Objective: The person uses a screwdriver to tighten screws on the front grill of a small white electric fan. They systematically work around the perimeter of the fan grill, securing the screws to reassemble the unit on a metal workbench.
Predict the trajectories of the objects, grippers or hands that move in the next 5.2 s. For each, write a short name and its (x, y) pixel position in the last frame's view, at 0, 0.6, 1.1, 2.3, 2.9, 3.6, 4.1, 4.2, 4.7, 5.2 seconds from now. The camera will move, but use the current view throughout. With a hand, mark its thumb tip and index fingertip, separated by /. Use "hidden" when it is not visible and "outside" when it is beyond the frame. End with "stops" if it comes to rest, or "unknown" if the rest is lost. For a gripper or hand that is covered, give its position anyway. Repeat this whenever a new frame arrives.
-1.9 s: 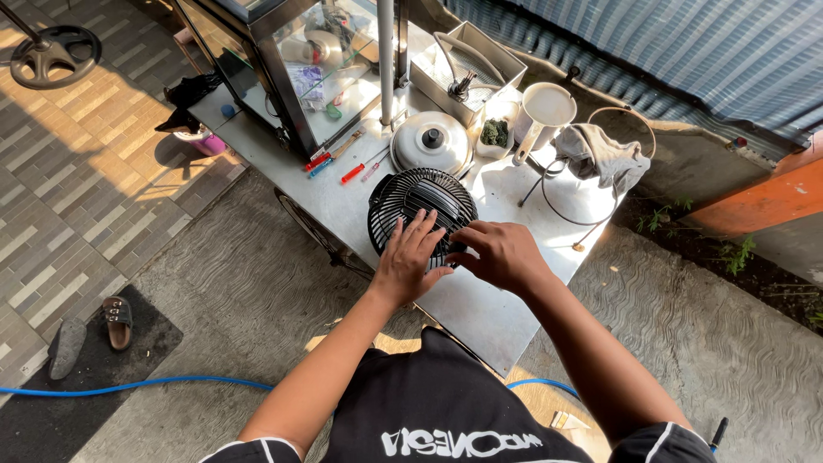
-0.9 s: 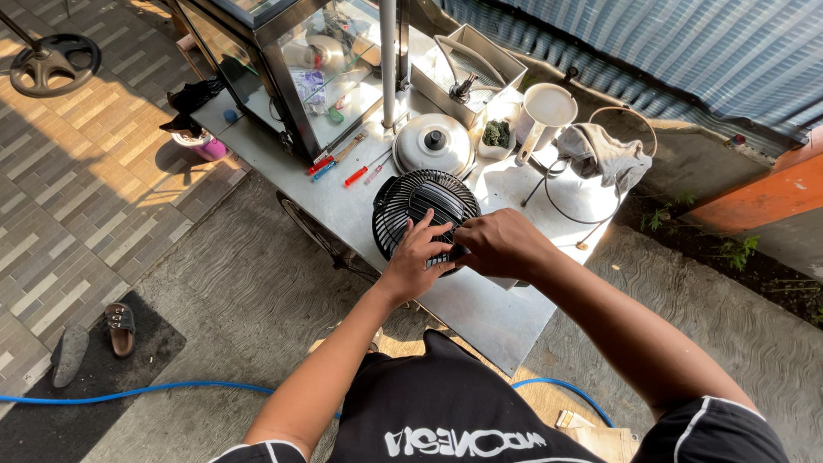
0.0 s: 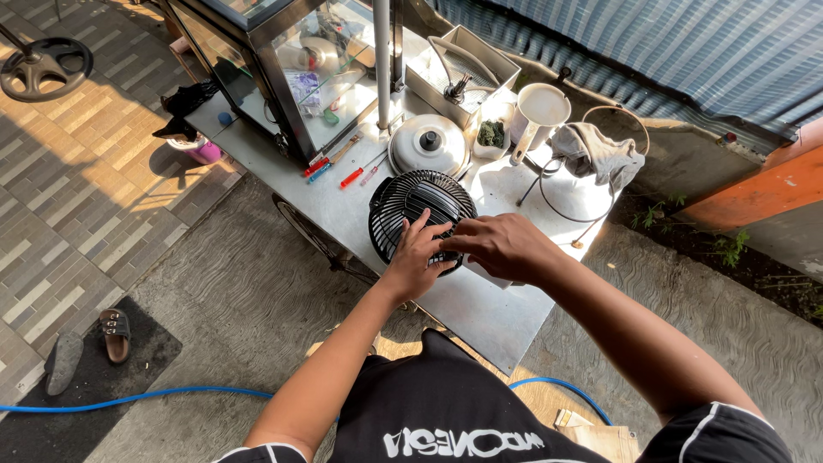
left hand: (453, 266)/(458, 246) (464, 274)/(444, 237) (453, 268)/(448, 253) (458, 267)/(445, 251) (457, 273)/(463, 256) (459, 271)/(447, 262) (454, 275)/(465, 248) (454, 275)/(464, 253) (460, 281)/(451, 249) (455, 269)/(443, 258)
right hand: (464, 259)/(441, 242) (435, 243)/(479, 256) (451, 275)/(450, 231) (447, 271)/(457, 243) (461, 256)/(459, 254) (449, 245)/(472, 263) (462, 280)/(441, 247) (467, 274)/(440, 254) (455, 270)/(477, 261) (436, 247)/(477, 261)

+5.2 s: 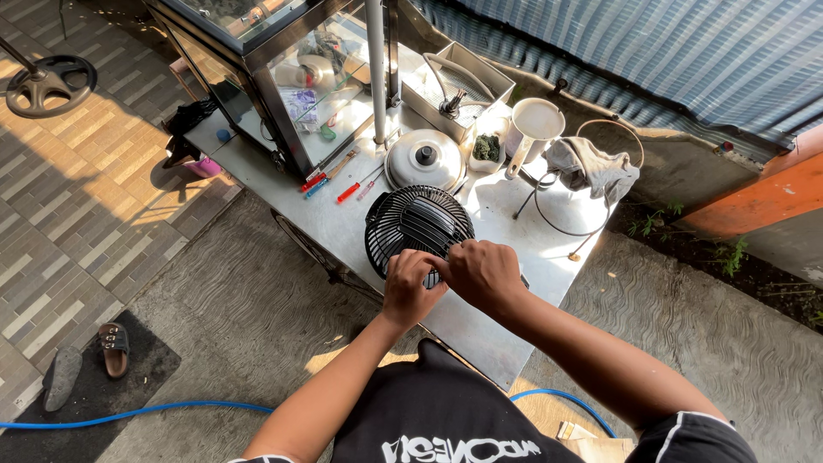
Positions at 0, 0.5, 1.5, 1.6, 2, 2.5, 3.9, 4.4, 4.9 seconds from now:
left hand: (449, 281)/(436, 270) (447, 279)/(450, 266) (451, 275)/(443, 266) (449, 273)/(443, 265) (446, 284)/(445, 274) (457, 289)/(443, 265) (452, 290)/(447, 273) (451, 277)/(438, 264) (443, 275)/(451, 261)
right hand: (429, 260)/(470, 273) (461, 259)/(439, 269) (432, 254)/(464, 261) (434, 268)/(465, 261) (458, 267)/(436, 266) (447, 277)/(456, 263) (443, 278)/(456, 268) (421, 269)/(457, 263) (452, 264)/(431, 252)

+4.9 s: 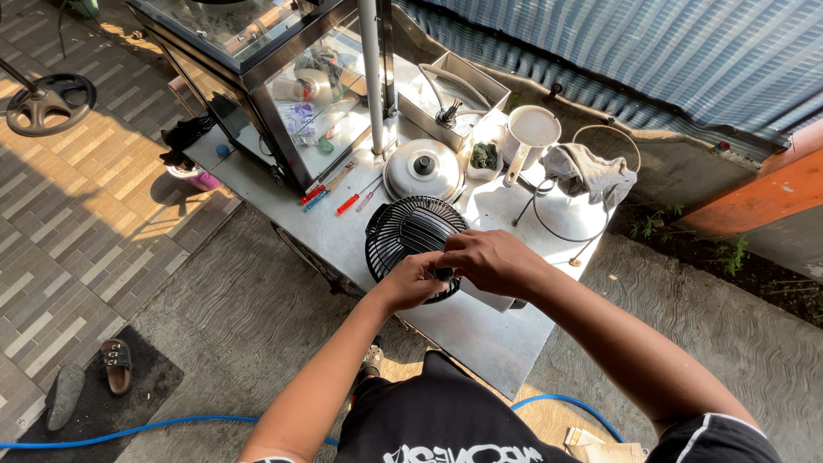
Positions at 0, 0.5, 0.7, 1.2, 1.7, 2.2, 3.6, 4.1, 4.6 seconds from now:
left hand: (444, 286)/(452, 271) (449, 291)/(445, 266) (454, 285)/(439, 272) (446, 291)/(451, 274) (458, 295)/(447, 266) (449, 290)/(446, 276) (448, 284)/(450, 277) (464, 294)/(442, 267) (456, 290)/(441, 277)
right hand: (453, 276)/(432, 264) (438, 280)/(457, 266) (428, 276)/(464, 276) (452, 284)/(443, 262) (439, 284)/(457, 270) (446, 289)/(453, 262) (455, 284)/(444, 272) (440, 277)/(466, 267) (458, 284)/(441, 275)

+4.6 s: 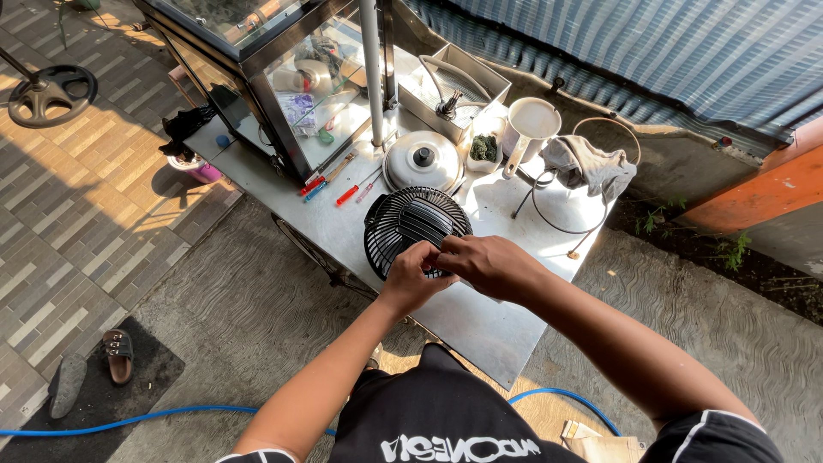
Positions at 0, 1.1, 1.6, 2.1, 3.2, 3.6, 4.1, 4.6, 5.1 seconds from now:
black-handled screwdriver: hidden hidden hidden hidden hidden hidden hidden (463, 250) (539, 228)
left hand: (454, 279)/(438, 265) (422, 289)/(446, 245) (430, 280)/(431, 259) (419, 283)/(421, 270) (420, 285)/(423, 263) (417, 277)/(417, 269) (417, 276)/(423, 265) (440, 251)/(439, 245) (507, 211)/(490, 197)
right hand: (455, 272)/(438, 263) (446, 282)/(446, 271) (424, 283)/(432, 265) (434, 282)/(435, 281) (423, 287)/(432, 285) (424, 281)/(427, 278) (423, 280)/(428, 274) (450, 253)/(465, 244) (542, 239)/(553, 231)

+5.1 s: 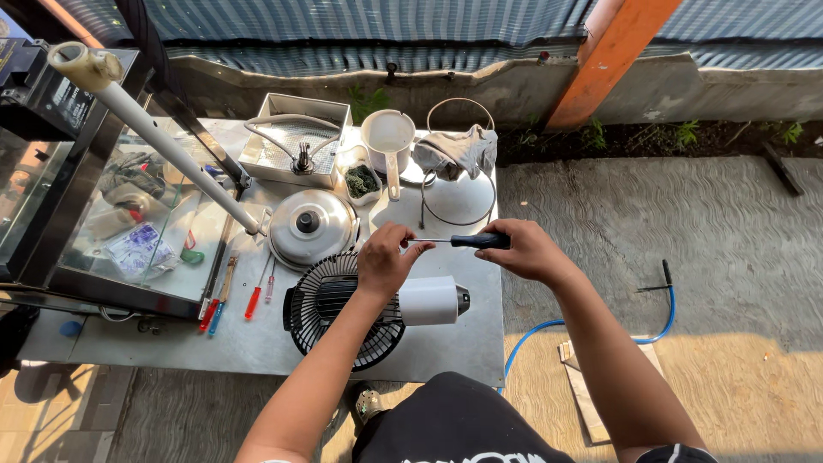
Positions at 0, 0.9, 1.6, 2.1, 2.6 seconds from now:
black-handled screwdriver: (468, 240) (471, 190) (479, 180) stops
left hand: (433, 246)/(409, 241) (436, 205)/(417, 187) (354, 246)/(351, 240) (324, 318)/(297, 318) (284, 310)/(311, 303)
right hand: (478, 255)/(482, 240) (486, 198)/(489, 173) (427, 250)/(435, 234) (418, 333)/(392, 246) (408, 342)/(408, 260)

